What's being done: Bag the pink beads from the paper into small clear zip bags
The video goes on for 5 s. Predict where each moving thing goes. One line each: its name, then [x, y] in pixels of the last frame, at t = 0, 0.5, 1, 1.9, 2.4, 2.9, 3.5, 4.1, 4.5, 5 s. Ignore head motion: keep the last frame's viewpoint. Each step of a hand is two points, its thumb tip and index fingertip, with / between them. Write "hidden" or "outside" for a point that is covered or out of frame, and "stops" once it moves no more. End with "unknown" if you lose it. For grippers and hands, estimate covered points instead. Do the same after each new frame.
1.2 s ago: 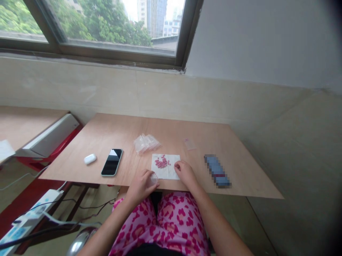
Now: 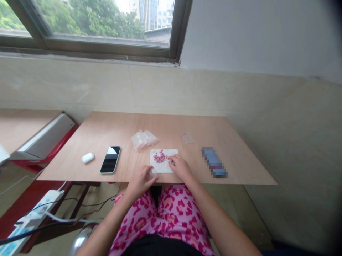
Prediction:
small clear zip bag: [152, 173] [152, 172] [153, 173] [160, 159] [157, 159] [148, 168] [151, 169] stops
left hand: [156, 177]/[154, 169] [156, 178]/[154, 169] [156, 177]/[155, 170] [153, 171]/[154, 168] [150, 169]/[147, 159] [152, 172]/[149, 160] [154, 174]/[152, 163] [155, 177]/[154, 167] stops
right hand: [170, 162]/[168, 160] [171, 162]/[169, 163] [156, 172]/[154, 172] [168, 158]/[167, 159] [160, 164]/[160, 165] [160, 167]/[157, 164] [167, 165]/[165, 161] [160, 166]/[159, 167] [169, 162]/[166, 157] [169, 163]/[167, 161]

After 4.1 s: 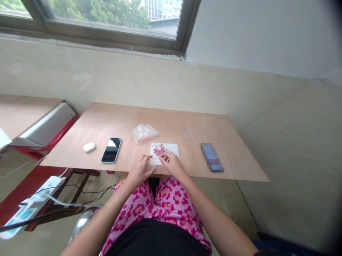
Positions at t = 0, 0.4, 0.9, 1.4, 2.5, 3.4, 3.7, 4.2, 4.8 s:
right hand: [160, 158]/[159, 159] [168, 155]/[166, 150] [168, 156]/[167, 154] [167, 155]/[166, 155] [169, 155]/[167, 155] [170, 154]/[168, 152] [170, 155]/[168, 155] [154, 162]/[152, 163] [159, 161]/[158, 163]

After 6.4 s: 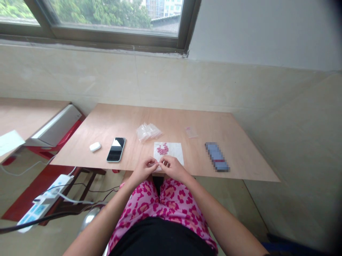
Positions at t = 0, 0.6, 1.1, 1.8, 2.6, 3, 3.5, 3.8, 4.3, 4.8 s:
small clear zip bag: [159, 167] [159, 167] [158, 166] [158, 166] [158, 167] [158, 167] [158, 163] [158, 160] [159, 158] [157, 166]
left hand: [159, 164]/[157, 166] [159, 163]/[158, 166] [158, 163]/[158, 166] [157, 163]/[157, 166] [158, 164]/[157, 166] [158, 163]/[157, 166] [154, 159]/[153, 162] [153, 157]/[152, 160] [153, 159]/[152, 163] [154, 159]/[155, 161]
right hand: [160, 164]/[160, 166] [160, 164]/[161, 165] [160, 164]/[160, 165] [159, 163]/[160, 165] [159, 163]/[160, 165] [159, 163]/[160, 165] [160, 159]/[163, 162] [163, 157]/[164, 160] [162, 156]/[162, 156] [157, 160]/[155, 159]

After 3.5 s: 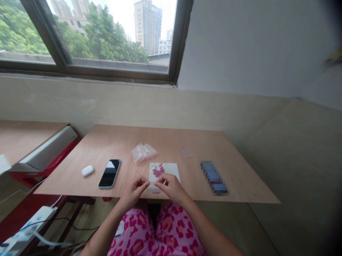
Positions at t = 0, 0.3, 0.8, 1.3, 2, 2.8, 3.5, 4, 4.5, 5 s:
small clear zip bag: [153, 187] [153, 183] [154, 181] [152, 191] [155, 183] [178, 155] [188, 151] stops
small clear zip bag: hidden hidden hidden hidden hidden hidden [138, 152] [139, 152] [146, 172] [152, 192]
left hand: [149, 182]/[148, 186] [148, 180]/[147, 184] [148, 183]/[147, 186] [149, 182]/[150, 185] [156, 188]/[155, 183] [150, 182]/[149, 178] [133, 159]/[139, 153] [136, 161]/[143, 153] [145, 179]/[148, 167] [156, 202]/[159, 185]
right hand: [155, 182]/[158, 186] [158, 180]/[159, 183] [157, 179]/[157, 178] [152, 183]/[150, 182] [158, 176]/[162, 179] [179, 154]/[179, 153] [191, 156]/[197, 151] [183, 166]/[183, 163] [165, 174]/[164, 172] [154, 194]/[151, 182]

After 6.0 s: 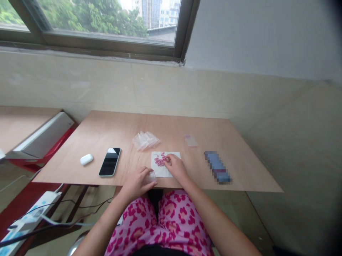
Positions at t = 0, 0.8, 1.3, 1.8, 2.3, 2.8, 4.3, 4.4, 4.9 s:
small clear zip bag: [150, 177] [150, 171] [151, 171] [150, 169] [150, 169] [140, 167] [151, 170] stops
left hand: [155, 183]/[155, 173] [155, 178]/[152, 164] [155, 176]/[152, 165] [154, 174]/[151, 163] [155, 174]/[152, 164] [135, 157]/[148, 159] [156, 175]/[154, 165] stops
right hand: [166, 161]/[165, 160] [157, 166]/[155, 165] [167, 162]/[164, 158] [167, 158]/[166, 160] [165, 163]/[164, 163] [166, 165]/[165, 165] stops

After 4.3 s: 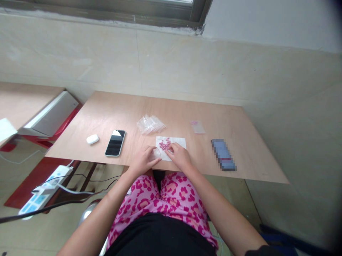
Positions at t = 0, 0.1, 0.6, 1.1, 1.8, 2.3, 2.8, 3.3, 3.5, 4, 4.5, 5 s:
small clear zip bag: [156, 154] [156, 154] [156, 154] [146, 151] [155, 154] [157, 154] [157, 155] [156, 154] [156, 153] [155, 154] [155, 155] [148, 155]
left hand: [160, 159]/[159, 149] [160, 159]/[159, 149] [160, 159]/[158, 149] [143, 141]/[153, 144] [159, 156]/[159, 150] [161, 158]/[159, 150] [160, 159]/[159, 151] [160, 158]/[158, 150] [159, 158]/[158, 150] [160, 158]/[158, 150] [160, 159]/[158, 151] [150, 146]/[154, 146]
right hand: [166, 151]/[169, 151] [168, 150]/[169, 150] [169, 151]/[167, 149] [168, 151]/[167, 151] [168, 145]/[169, 147] [167, 150]/[166, 150] [164, 148]/[163, 150] [171, 149]/[170, 149] [171, 150]/[169, 150] [171, 150]/[169, 150] [167, 147]/[166, 149] [173, 146]/[171, 146]

